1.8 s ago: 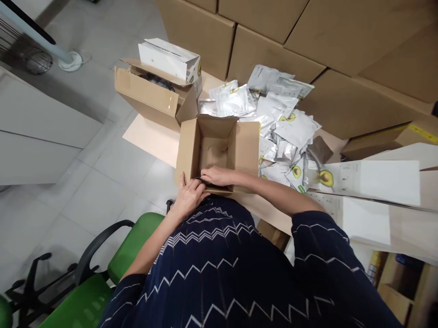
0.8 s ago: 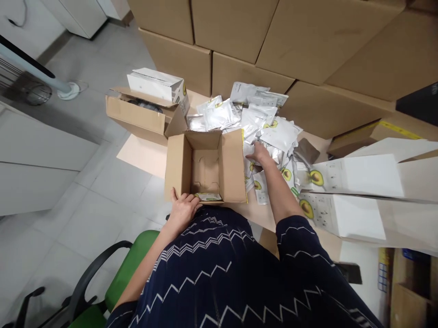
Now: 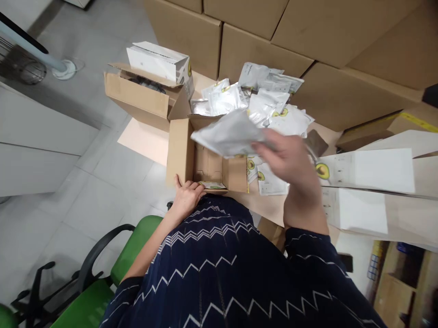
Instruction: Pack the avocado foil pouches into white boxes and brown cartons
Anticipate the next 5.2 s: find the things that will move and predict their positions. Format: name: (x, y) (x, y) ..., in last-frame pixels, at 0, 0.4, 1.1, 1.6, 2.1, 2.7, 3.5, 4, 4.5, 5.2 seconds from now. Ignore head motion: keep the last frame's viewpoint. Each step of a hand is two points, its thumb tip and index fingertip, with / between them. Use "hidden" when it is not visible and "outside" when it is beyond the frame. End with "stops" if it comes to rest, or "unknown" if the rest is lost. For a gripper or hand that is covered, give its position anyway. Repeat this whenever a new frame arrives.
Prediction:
avocado foil pouch: (229, 136) (205, 176) (212, 184) (212, 180) (212, 180) (212, 180) hidden hidden hidden hidden
avocado foil pouch: hidden hidden hidden (255, 163) (256, 152) (260, 122) (210, 173) (207, 171) (209, 172) (214, 174)
left hand: (205, 192)/(205, 189) (205, 192)/(205, 190) (204, 192)/(208, 183) (204, 191)/(208, 187) (205, 191)/(208, 187) (206, 191)/(209, 186) (205, 190)/(208, 187) (206, 190)/(208, 186) (205, 189)/(205, 168) (205, 189)/(208, 176)
right hand: (254, 145)/(245, 143) (210, 172)/(210, 177) (212, 182)/(209, 184) (254, 163)/(260, 162) unknown

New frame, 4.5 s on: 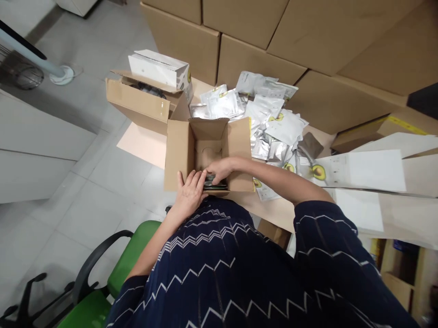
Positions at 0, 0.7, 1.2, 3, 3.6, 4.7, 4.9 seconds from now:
avocado foil pouch: (266, 189) (266, 180) (253, 187) (213, 179) (214, 173) stops
avocado foil pouch: hidden hidden hidden (261, 148) (261, 148) (256, 163) (257, 163)

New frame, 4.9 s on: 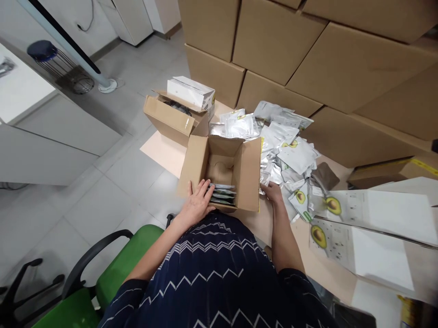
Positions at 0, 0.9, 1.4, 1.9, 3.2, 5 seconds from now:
avocado foil pouch: (268, 184) (303, 143) (216, 172) hidden (224, 188) hidden
avocado foil pouch: (297, 155) (297, 155) (297, 155) (297, 155) (299, 152) (225, 180)
right hand: (261, 183)/(262, 187) (318, 156)/(309, 153) (221, 171)/(220, 174) unknown

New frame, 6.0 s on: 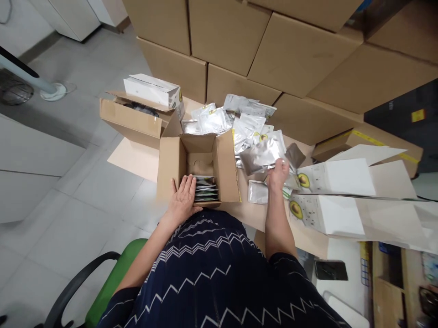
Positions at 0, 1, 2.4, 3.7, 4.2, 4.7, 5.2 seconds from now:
avocado foil pouch: (264, 153) (201, 154) (205, 174) (205, 174) hidden hidden hidden
avocado foil pouch: (259, 192) (259, 192) hidden (271, 132) (196, 164) (201, 167) (206, 169)
right hand: (280, 160)/(275, 154) (211, 153)/(208, 156) unknown

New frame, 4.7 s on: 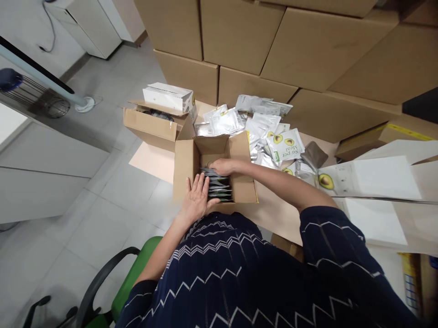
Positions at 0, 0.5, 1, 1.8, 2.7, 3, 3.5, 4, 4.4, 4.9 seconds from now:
avocado foil pouch: (285, 146) (285, 146) (287, 143) (211, 155) (220, 169) (220, 167) (220, 167) (220, 167) hidden hidden
avocado foil pouch: hidden hidden hidden (278, 141) (278, 141) (278, 141) (284, 142) (255, 131) (211, 160) (220, 167)
left hand: (218, 198)/(208, 177) (206, 181)/(210, 169) (208, 181)/(211, 172) (209, 181)/(211, 173) (208, 174)/(209, 165) (208, 175)/(211, 165) (209, 175)/(212, 165) (209, 174)/(212, 166) (209, 175)/(212, 166) (211, 172)/(210, 163)

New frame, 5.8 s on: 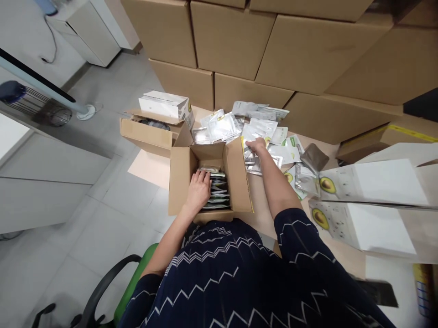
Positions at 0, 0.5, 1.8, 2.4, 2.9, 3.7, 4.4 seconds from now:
avocado foil pouch: (258, 134) (263, 120) (208, 164) (216, 168) (216, 168) hidden hidden
avocado foil pouch: hidden hidden hidden hidden hidden (210, 151) (213, 167)
left hand: (210, 181)/(210, 173) (199, 170)/(203, 170) (202, 172)/(205, 173) stops
right hand: (247, 144)/(253, 141) (276, 125)/(278, 129) (217, 167)/(212, 167) (220, 146)/(217, 147) unknown

